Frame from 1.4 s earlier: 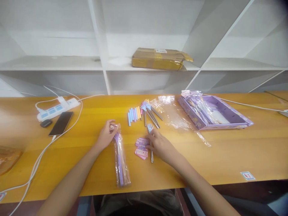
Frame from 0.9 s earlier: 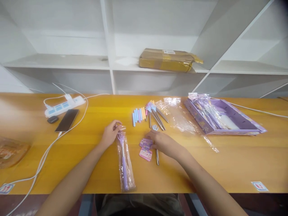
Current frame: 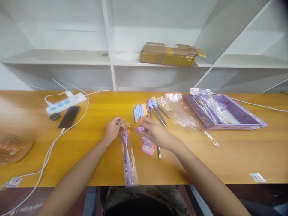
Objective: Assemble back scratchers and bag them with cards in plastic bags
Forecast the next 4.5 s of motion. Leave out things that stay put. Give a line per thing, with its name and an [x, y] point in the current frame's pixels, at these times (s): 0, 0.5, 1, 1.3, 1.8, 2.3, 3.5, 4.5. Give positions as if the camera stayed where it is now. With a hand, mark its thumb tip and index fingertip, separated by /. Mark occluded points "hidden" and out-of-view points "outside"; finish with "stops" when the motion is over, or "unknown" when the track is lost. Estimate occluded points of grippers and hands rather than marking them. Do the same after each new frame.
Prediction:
purple back scratcher in clear plastic bag: [128, 157] [129, 154] [128, 157] [129, 157] [132, 157] [135, 155] [132, 146] [131, 152]
small pink-purple label card: [140, 130] [129, 118] [133, 114] [130, 115] [128, 125] [127, 126] [126, 119] [127, 122]
left hand: [124, 119]/[123, 123] [124, 120]/[124, 119] [125, 120]/[124, 122] [126, 121]/[128, 122] [120, 115]/[130, 121] [117, 115]/[128, 118] [126, 124]/[128, 123] [126, 124]/[128, 126]
right hand: [141, 131]/[142, 133] [129, 120]/[131, 121] [132, 114]/[136, 118] [132, 114]/[134, 120] [131, 121]/[128, 122] [132, 122]/[128, 124] [131, 122]/[127, 122] [128, 124]/[134, 126]

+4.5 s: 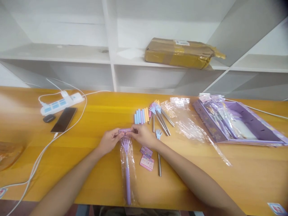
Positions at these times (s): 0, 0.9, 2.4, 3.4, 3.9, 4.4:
purple back scratcher in clear plastic bag: [127, 166] [129, 153] [219, 116] hidden hidden hidden
small pink-purple label card: [126, 131] [127, 121] hidden hidden hidden hidden
left hand: [124, 133]/[126, 134] [129, 139]/[127, 140] [124, 132]/[124, 137] [124, 134]/[124, 138] [124, 135]/[125, 135] [131, 128]/[134, 125]
right hand: [126, 133]/[133, 136] [132, 120]/[132, 124] [216, 116]/[221, 114] [174, 117]/[174, 121] [164, 130]/[172, 139] [162, 144]/[168, 150]

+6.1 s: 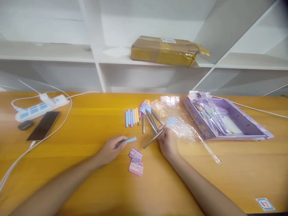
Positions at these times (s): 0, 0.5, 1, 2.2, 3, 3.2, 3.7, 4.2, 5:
telescopic metal back scratcher with blue claw: [158, 134] [151, 132] [151, 132] [162, 97] [157, 112] [159, 115] [158, 116] [152, 121] [145, 123]
light blue handle sleeve: [127, 142] [124, 140] [124, 140] [101, 107] [95, 115] [94, 115] [100, 117] [101, 118] [110, 121]
left hand: [127, 142]/[130, 142] [124, 138]/[127, 143] [123, 139]/[125, 142] [97, 112]/[107, 107] [86, 116]/[100, 110] [83, 118]/[98, 112] [90, 120]/[104, 113] [91, 120]/[106, 114] [102, 122]/[114, 119]
right hand: [163, 125]/[159, 130] [159, 128]/[156, 129] [159, 128]/[156, 129] [189, 94]/[191, 77] [190, 113]/[192, 112] [193, 115]/[195, 115] [187, 116]/[192, 117] [174, 123]/[178, 125] [163, 122]/[168, 128]

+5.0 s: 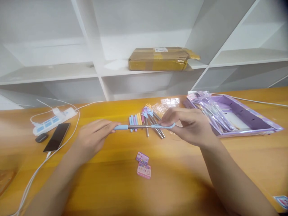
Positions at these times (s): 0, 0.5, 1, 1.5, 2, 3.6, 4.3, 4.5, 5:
telescopic metal back scratcher with blue claw: [146, 127] [145, 128] [146, 129] [142, 130] [139, 125] [141, 102] [140, 97] [143, 97] [140, 92]
light blue handle sleeve: [117, 128] [118, 129] [121, 130] [117, 131] [117, 129] hidden [58, 108] [63, 107] [51, 102]
left hand: [110, 129]/[120, 126] [112, 130]/[122, 127] [114, 132]/[124, 130] [112, 134]/[121, 131] [117, 134]/[117, 131] unknown
right hand: [163, 125]/[166, 130] [160, 126]/[161, 131] [158, 129]/[160, 132] [154, 133]/[156, 129] [152, 127]/[150, 122] [215, 93]/[211, 97] [216, 90]/[208, 92] [215, 90]/[210, 91] [218, 88]/[215, 85]

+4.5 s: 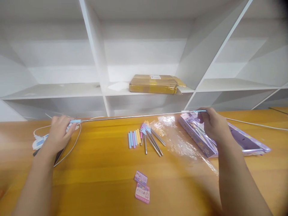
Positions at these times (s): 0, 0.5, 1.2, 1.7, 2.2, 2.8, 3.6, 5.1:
telescopic metal back scratcher with blue claw: [142, 116] [140, 112] [140, 113] [145, 114] [136, 136] [133, 142] [128, 143] [140, 116]
light blue handle sleeve: [72, 122] [64, 118] [56, 120] [67, 122] [114, 138] [110, 140] [104, 142] [55, 126]
left hand: [74, 123]/[75, 124] [68, 119]/[69, 116] [62, 124]/[65, 117] [73, 126]/[76, 121] [119, 140]/[122, 136] [119, 143]/[118, 143] [114, 145]/[114, 147] [70, 125]/[71, 128]
right hand: [201, 112]/[198, 113] [203, 111]/[200, 109] [210, 111]/[209, 106] [212, 111]/[211, 107] [146, 136]/[146, 137] [143, 145]/[142, 144] [142, 145]/[138, 144] [205, 112]/[201, 112]

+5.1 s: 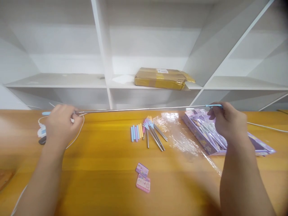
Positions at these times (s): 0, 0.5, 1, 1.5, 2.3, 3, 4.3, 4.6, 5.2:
telescopic metal back scratcher with blue claw: [146, 109] [148, 109] [145, 111] [149, 119] [135, 144] [132, 144] [146, 110] [145, 106] [141, 106]
light blue handle sleeve: [60, 113] [64, 113] [66, 113] [106, 128] [103, 141] [104, 142] [59, 112] [57, 109] hidden
left hand: [75, 114]/[76, 116] [78, 114]/[74, 118] [84, 115]/[85, 115] [116, 128]/[121, 124] [121, 147]/[128, 139] [119, 145]/[121, 146] [73, 111]/[73, 113] [74, 112]/[72, 107] unknown
right hand: [215, 109]/[210, 109] [219, 110]/[214, 110] [210, 117]/[205, 115] [186, 120]/[178, 114] [156, 147]/[152, 146] [146, 146]/[148, 149] [213, 112]/[212, 110] [218, 110]/[218, 107] [228, 107]/[219, 100]

